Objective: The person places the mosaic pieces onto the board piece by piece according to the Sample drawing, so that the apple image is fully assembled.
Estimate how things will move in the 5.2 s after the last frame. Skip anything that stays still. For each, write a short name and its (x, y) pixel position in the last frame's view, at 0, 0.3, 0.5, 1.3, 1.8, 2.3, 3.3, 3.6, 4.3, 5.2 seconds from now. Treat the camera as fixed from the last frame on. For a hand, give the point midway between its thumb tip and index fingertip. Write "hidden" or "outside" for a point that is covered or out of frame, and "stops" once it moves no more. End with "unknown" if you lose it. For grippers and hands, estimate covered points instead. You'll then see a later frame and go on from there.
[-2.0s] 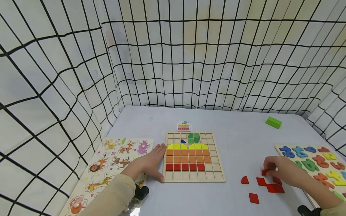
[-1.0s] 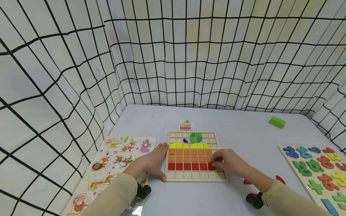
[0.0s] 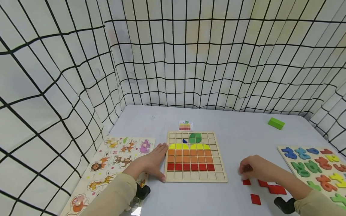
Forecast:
red quarter-circle mosaic tile: (247, 182) (246, 181) (245, 178) (205, 167) (176, 172) (171, 174) stops
red square mosaic tile: (263, 183) (263, 183) (263, 183) (263, 183) (263, 183) (263, 183) (263, 183) (263, 183) (260, 179) (182, 172)
right hand: (233, 176) (237, 182) (235, 178) (196, 167) (167, 171) (163, 171) (187, 167) (225, 168) (251, 179) (176, 169)

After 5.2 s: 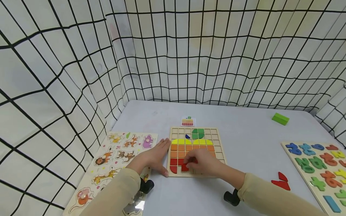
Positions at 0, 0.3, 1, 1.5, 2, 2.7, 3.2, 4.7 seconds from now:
red square mosaic tile: (259, 194) (259, 194) (259, 194) (259, 194) (257, 194) (217, 173) (191, 169) (190, 170)
right hand: (179, 165) (175, 167) (179, 166) (234, 173) (247, 193) (210, 173) (183, 166) (264, 169)

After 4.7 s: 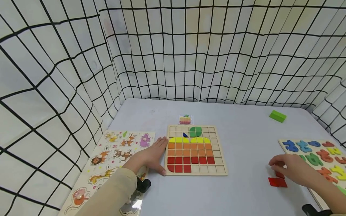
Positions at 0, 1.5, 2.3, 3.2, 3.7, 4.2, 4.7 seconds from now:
red square mosaic tile: (274, 182) (198, 167) stops
red square mosaic tile: (282, 182) (282, 182) (282, 182) (282, 182) (281, 182) (257, 175) (211, 168)
right hand: (261, 166) (191, 164) (189, 167) (262, 171) (271, 182) (250, 175) (204, 166)

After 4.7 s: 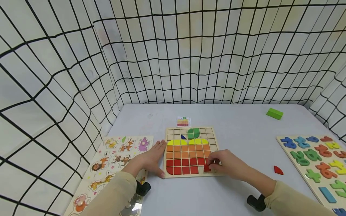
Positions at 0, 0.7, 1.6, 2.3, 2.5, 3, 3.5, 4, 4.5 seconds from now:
red quarter-circle mosaic tile: (278, 170) (278, 170) (278, 170) (250, 163) (227, 165) (211, 168) stops

